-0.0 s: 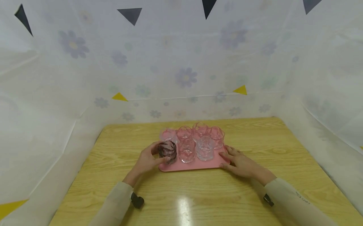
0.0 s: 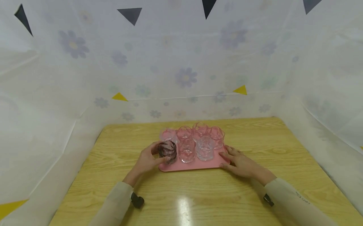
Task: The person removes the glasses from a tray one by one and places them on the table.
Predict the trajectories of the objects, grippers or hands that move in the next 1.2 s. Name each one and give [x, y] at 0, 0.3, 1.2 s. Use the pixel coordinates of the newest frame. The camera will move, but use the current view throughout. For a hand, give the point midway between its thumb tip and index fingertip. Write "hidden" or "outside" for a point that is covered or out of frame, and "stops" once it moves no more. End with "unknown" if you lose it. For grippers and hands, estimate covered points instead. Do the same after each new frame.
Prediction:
dark smoky glass: [167, 153] [167, 152] [158, 147]
left hand: [169, 150] [169, 150] [158, 145]

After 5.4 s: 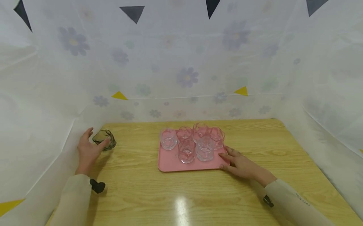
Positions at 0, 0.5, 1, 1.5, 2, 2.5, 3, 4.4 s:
left hand: [102, 133] [118, 131] [138, 135] [153, 137] [162, 138] [166, 137] [168, 136] [164, 133]

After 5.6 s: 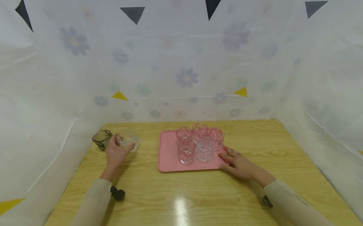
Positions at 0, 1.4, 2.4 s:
clear glass: [128, 141] [121, 143] [121, 144]
left hand: [128, 138] [120, 139] [119, 136]

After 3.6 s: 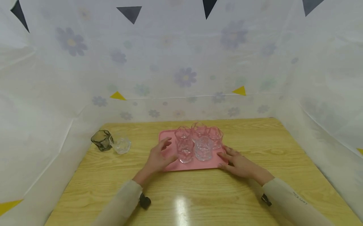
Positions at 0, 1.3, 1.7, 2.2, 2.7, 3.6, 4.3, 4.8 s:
pink glass: [185, 151] [185, 151] [184, 149] [171, 147] [156, 143] [139, 143] stops
left hand: [176, 147] [188, 149] [186, 149] [175, 145] [158, 140] [142, 139] stops

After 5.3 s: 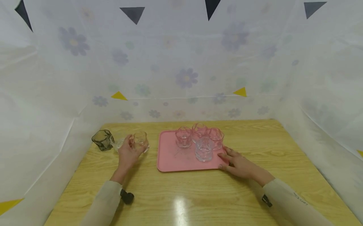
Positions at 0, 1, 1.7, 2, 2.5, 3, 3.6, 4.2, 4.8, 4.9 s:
pink glass: [184, 137] [184, 137] [184, 137] [184, 137] [183, 137] [183, 137] [183, 137] [170, 142] [153, 151] [149, 153]
left hand: [140, 139] [164, 135] [178, 136] [182, 136] [185, 136] [186, 135] [186, 135] [174, 139] [155, 149] [152, 150]

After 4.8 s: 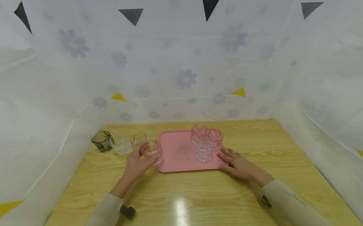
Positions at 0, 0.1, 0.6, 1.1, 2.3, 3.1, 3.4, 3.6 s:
pink glass: [152, 152] [149, 153] [129, 157] [110, 158] [93, 159] stops
left hand: [155, 149] [152, 151] [131, 155] [111, 156] [92, 156] [93, 147] [111, 142] [124, 142]

